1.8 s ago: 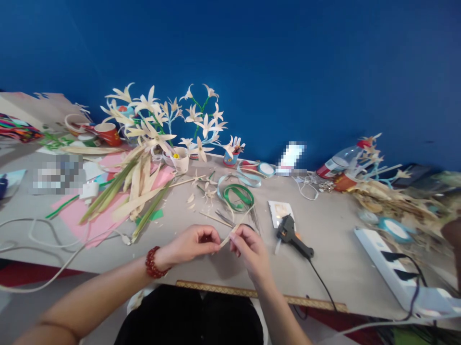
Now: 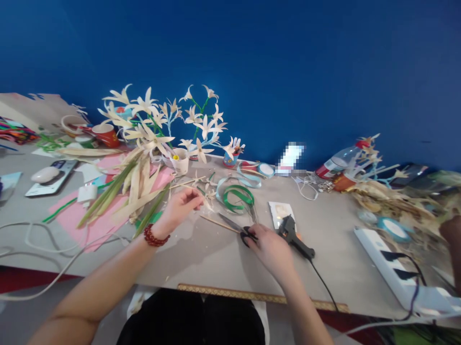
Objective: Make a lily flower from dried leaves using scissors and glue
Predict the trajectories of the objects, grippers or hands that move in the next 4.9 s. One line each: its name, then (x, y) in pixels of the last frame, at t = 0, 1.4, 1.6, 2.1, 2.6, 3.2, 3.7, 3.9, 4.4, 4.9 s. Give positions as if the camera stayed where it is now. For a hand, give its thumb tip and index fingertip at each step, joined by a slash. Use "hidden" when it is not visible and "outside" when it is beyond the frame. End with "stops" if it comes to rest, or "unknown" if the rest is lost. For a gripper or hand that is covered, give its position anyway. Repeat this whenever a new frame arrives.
black-handled scissors: (241, 231) (224, 242) (224, 242) (238, 228) (233, 223) (223, 245) stops
small dried leaf piece: (203, 199) (216, 214) (216, 214) (220, 228) (219, 234) (216, 233) stops
left hand: (205, 198)/(203, 201) (213, 207)/(216, 214) (213, 208)/(216, 215) (218, 218)/(217, 223) (223, 226)/(219, 231) (221, 222)/(216, 229) stops
right hand: (251, 236)/(252, 236) (223, 249)/(229, 251) (223, 248)/(230, 252) (227, 239)/(236, 238) (222, 232)/(230, 230) (218, 252)/(225, 252) (217, 251)/(226, 253) stops

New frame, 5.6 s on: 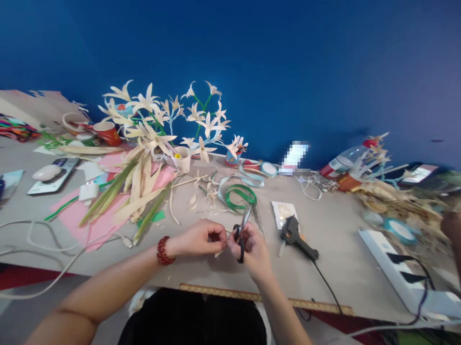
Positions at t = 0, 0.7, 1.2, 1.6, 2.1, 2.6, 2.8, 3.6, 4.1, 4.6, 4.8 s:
black-handled scissors: (241, 233) (253, 230) (258, 235) (254, 235) (256, 237) (254, 235) (253, 235) (259, 233) (251, 228) (234, 247) (232, 246)
small dried leaf piece: (220, 251) (232, 241) (232, 241) (232, 241) (232, 241) (232, 241) (232, 241) (232, 241) (232, 229) (225, 226) (223, 225)
left hand: (224, 246)/(223, 249) (199, 185)/(200, 178) (193, 158)/(196, 146) (197, 144)/(201, 138) (209, 141)/(211, 139) unknown
right hand: (227, 244)/(237, 237) (238, 239)/(246, 234) (242, 244)/(250, 239) (238, 243)/(246, 240) (241, 243)/(249, 241) (239, 243)/(247, 240) (239, 243)/(248, 239) (244, 236)/(249, 234) (236, 229)/(242, 226) (229, 256)/(232, 254) (228, 255)/(230, 253)

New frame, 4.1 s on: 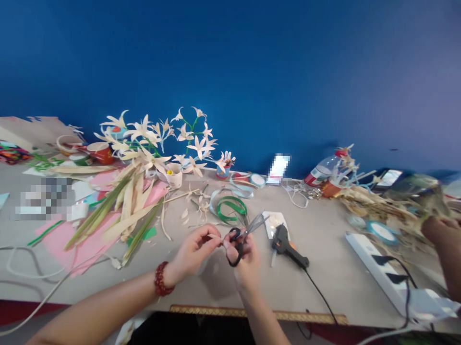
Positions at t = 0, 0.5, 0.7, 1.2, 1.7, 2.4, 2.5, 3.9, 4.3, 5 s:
black-handled scissors: (241, 239) (225, 259) (223, 259) (224, 261) (223, 260) (232, 243) (231, 239) (219, 258) (220, 258) (230, 241)
small dried leaf piece: (222, 241) (215, 238) (213, 237) (212, 235) (212, 235) (215, 242) (214, 241) (212, 244) (211, 244) (217, 245)
left hand: (220, 238)/(220, 244) (212, 231)/(211, 236) (211, 232)/(211, 238) (213, 232)/(211, 238) (212, 233)/(210, 238) (217, 239)/(213, 243) (218, 241)/(213, 245) (213, 237)/(207, 244) (213, 236)/(208, 245) (211, 250)/(212, 252)
right hand: (226, 240)/(232, 237) (219, 269)/(223, 267) (218, 267)/(222, 266) (218, 271)/(223, 268) (218, 268)/(225, 267) (218, 250)/(229, 249) (217, 246)/(227, 243) (210, 263)/(222, 265) (211, 265)/(223, 267) (219, 251)/(226, 242)

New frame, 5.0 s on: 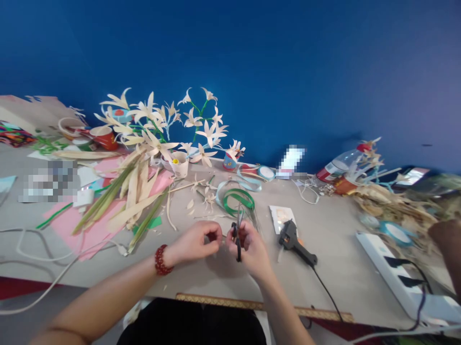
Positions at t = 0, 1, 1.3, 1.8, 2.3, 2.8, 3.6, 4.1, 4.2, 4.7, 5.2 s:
black-handled scissors: (238, 236) (229, 256) (228, 255) (227, 253) (230, 254) (230, 254) (231, 255) (242, 238) (241, 234) (230, 243) (228, 251)
small dried leaf piece: (223, 239) (220, 230) (219, 228) (219, 227) (220, 228) (220, 229) (219, 230) (222, 234) (223, 235) (219, 236) (219, 238)
left hand: (217, 243)/(218, 246) (220, 227)/(219, 232) (220, 225)/(218, 231) (217, 223)/(216, 230) (218, 225)/(217, 230) (219, 226)/(217, 230) (220, 226)/(218, 231) (224, 231)/(220, 235) (226, 233)/(221, 238) (221, 228)/(215, 238) (221, 230)/(215, 238)
right hand: (226, 244)/(234, 236) (224, 263)/(229, 260) (223, 262)/(227, 260) (221, 257)/(226, 258) (224, 260)/(229, 260) (224, 260)/(231, 260) (224, 261)/(234, 262) (227, 246)/(237, 243) (225, 242)/(235, 235) (220, 250)/(229, 248) (221, 260)/(230, 258)

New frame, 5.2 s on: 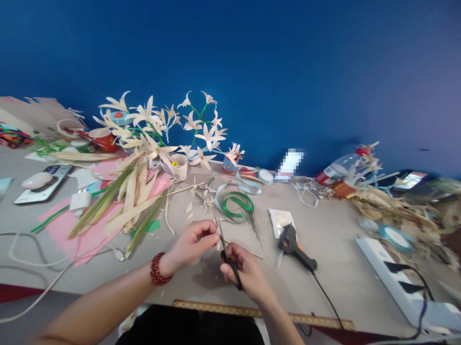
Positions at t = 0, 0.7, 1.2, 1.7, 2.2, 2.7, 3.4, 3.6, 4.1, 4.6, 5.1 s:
black-handled scissors: (227, 256) (226, 256) (225, 256) (239, 243) (239, 238) (239, 237) (225, 256) stops
small dried leaf piece: (218, 242) (218, 243) (219, 244) (219, 248) (223, 241) (223, 240) (218, 230) (217, 228) (216, 229) (216, 232) (215, 232)
left hand: (220, 235)/(213, 243) (221, 235)/(212, 243) (221, 236)/(213, 244) (221, 241)/(215, 248) (219, 240)/(219, 244) (222, 238)/(221, 243) (215, 227)/(215, 233) (213, 226)/(214, 231) (214, 226)/(214, 232) (217, 229)/(214, 236) (217, 229)/(213, 235)
right hand: (220, 265)/(228, 263) (218, 266)/(229, 263) (216, 268)/(228, 264) (225, 249)/(235, 247) (226, 246)/(236, 239) (221, 244)/(231, 238) (217, 262)/(224, 260) (215, 260)/(222, 261) (215, 260)/(224, 261) stops

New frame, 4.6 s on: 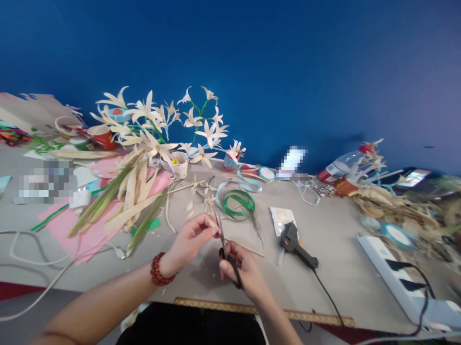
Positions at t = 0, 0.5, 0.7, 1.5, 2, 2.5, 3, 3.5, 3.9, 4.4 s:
black-handled scissors: (226, 255) (225, 254) (226, 254) (241, 237) (238, 238) (226, 220) (226, 220) (226, 220) (226, 220) hidden
small dried leaf piece: (218, 231) (217, 231) (216, 231) (219, 232) (215, 235) (222, 240) (210, 225) (207, 218) (209, 222) (224, 225)
thin wooden stick: (243, 247) (243, 247) (243, 247) (243, 247) (243, 247) (229, 241) (219, 236) (214, 242) (218, 209) (217, 222)
left hand: (218, 227)/(215, 234) (219, 228)/(215, 234) (218, 228)/(214, 235) (219, 228)/(218, 235) (214, 235)/(223, 233) (215, 236)/(225, 233) (213, 218)/(212, 222) (205, 215)/(204, 214) (206, 219)/(207, 220) (216, 227)/(217, 229)
right hand: (220, 261)/(227, 260) (218, 261)/(227, 260) (218, 261)/(227, 261) (241, 246)/(250, 244) (244, 246)/(250, 241) (234, 240)/(227, 239) (228, 236)/(228, 234) (225, 243)/(226, 243) (227, 219)/(225, 218) (222, 227)/(224, 241)

